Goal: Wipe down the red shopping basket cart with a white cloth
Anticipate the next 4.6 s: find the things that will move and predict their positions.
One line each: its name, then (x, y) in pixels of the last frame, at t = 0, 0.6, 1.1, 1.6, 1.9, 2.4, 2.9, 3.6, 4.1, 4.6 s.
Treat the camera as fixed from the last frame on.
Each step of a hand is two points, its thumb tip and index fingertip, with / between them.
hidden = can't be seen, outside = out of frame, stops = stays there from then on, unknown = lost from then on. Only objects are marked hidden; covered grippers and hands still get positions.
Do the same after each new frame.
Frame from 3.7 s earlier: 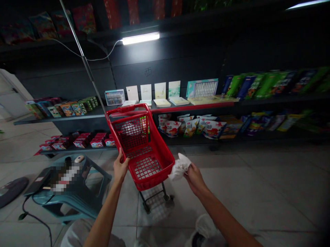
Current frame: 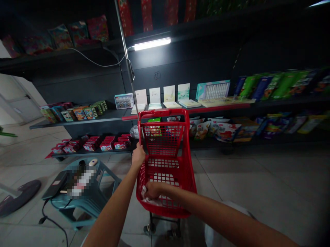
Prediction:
red shopping basket cart: (165, 166) (165, 166) (166, 167) (170, 168) (171, 167) (170, 169) (170, 169) (172, 166) stops
white cloth: (148, 197) (149, 196) (151, 171) (148, 147) (147, 143) (147, 128) (151, 147) (164, 153) (171, 122) hidden
left hand: (142, 146)/(141, 144) (142, 146)/(141, 144) (142, 147)/(141, 145) (143, 148)/(143, 145) (144, 149)/(143, 145) (149, 153)/(147, 142) (150, 154)/(150, 147) (150, 155)/(149, 141) stops
right hand: (146, 198)/(145, 197) (147, 199)/(149, 196) (146, 162)/(143, 162) (147, 144)/(146, 142) (144, 144)/(144, 144) (151, 130)/(148, 125) (154, 145)/(149, 142) (165, 153)/(161, 152) (172, 128)/(171, 123) unknown

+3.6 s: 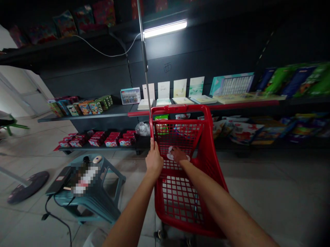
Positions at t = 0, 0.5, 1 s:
white cloth: (172, 154) (183, 119) hidden
right hand: (173, 154)/(169, 152) (184, 127)/(184, 121) unknown

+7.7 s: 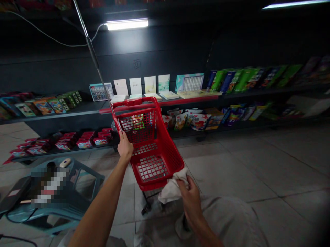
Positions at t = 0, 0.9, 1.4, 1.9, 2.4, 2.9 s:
red shopping basket cart: (148, 148) (145, 153) (144, 154) (149, 152) (149, 143) (151, 140)
white cloth: (172, 188) (166, 149) (165, 136) (159, 153) (174, 139) hidden
left hand: (129, 143)/(125, 131) (123, 144)/(125, 131) (124, 142)/(127, 131) (138, 142)/(138, 138) (147, 164)/(146, 166) (149, 159)/(145, 162)
right hand: (178, 179)/(179, 173) (158, 157)/(157, 159) (163, 132)/(162, 133) (157, 147)/(158, 150) (180, 135)/(177, 131) unknown

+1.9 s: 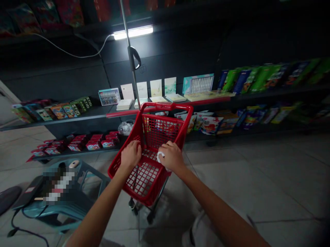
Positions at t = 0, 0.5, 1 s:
red shopping basket cart: (151, 156) (151, 147) (153, 144)
white cloth: (161, 158) (177, 144) hidden
left hand: (139, 146)/(140, 142) (149, 170)/(147, 171) (150, 164)/(147, 167)
right hand: (160, 152)/(160, 155) (184, 141)/(181, 135) unknown

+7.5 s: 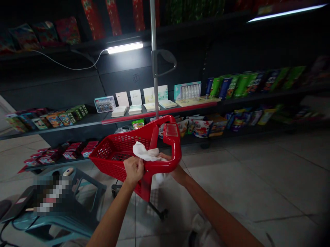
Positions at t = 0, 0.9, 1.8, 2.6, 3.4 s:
red shopping basket cart: (135, 152) (136, 150) (141, 150) (140, 146) (142, 152)
white cloth: (147, 155) (152, 164) (177, 138) (149, 166) (176, 139)
left hand: (141, 159)/(139, 169) (143, 157)/(142, 160) (130, 160)/(126, 170) (141, 155)/(144, 156) (130, 164)/(136, 152)
right hand: (159, 161)/(157, 162) (157, 166)/(156, 165) (179, 134)/(171, 128) (152, 180)/(146, 172) (182, 135)/(178, 134)

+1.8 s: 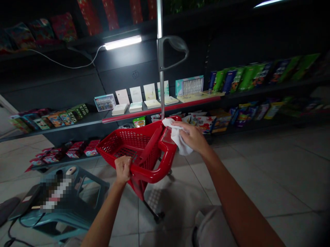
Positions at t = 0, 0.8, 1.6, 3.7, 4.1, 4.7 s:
red shopping basket cart: (141, 149) (140, 145) (142, 150) (129, 151) (130, 149) (119, 149)
white cloth: (178, 136) (149, 166) (177, 137) hidden (119, 155) hidden
left hand: (129, 159)/(127, 169) (141, 154)/(144, 154) (130, 163)/(137, 150) (110, 164)/(120, 165) (94, 162)/(108, 162) (124, 166)/(122, 153)
right hand: (180, 131)/(171, 126) (152, 180)/(145, 172) (183, 133)/(180, 131) unknown

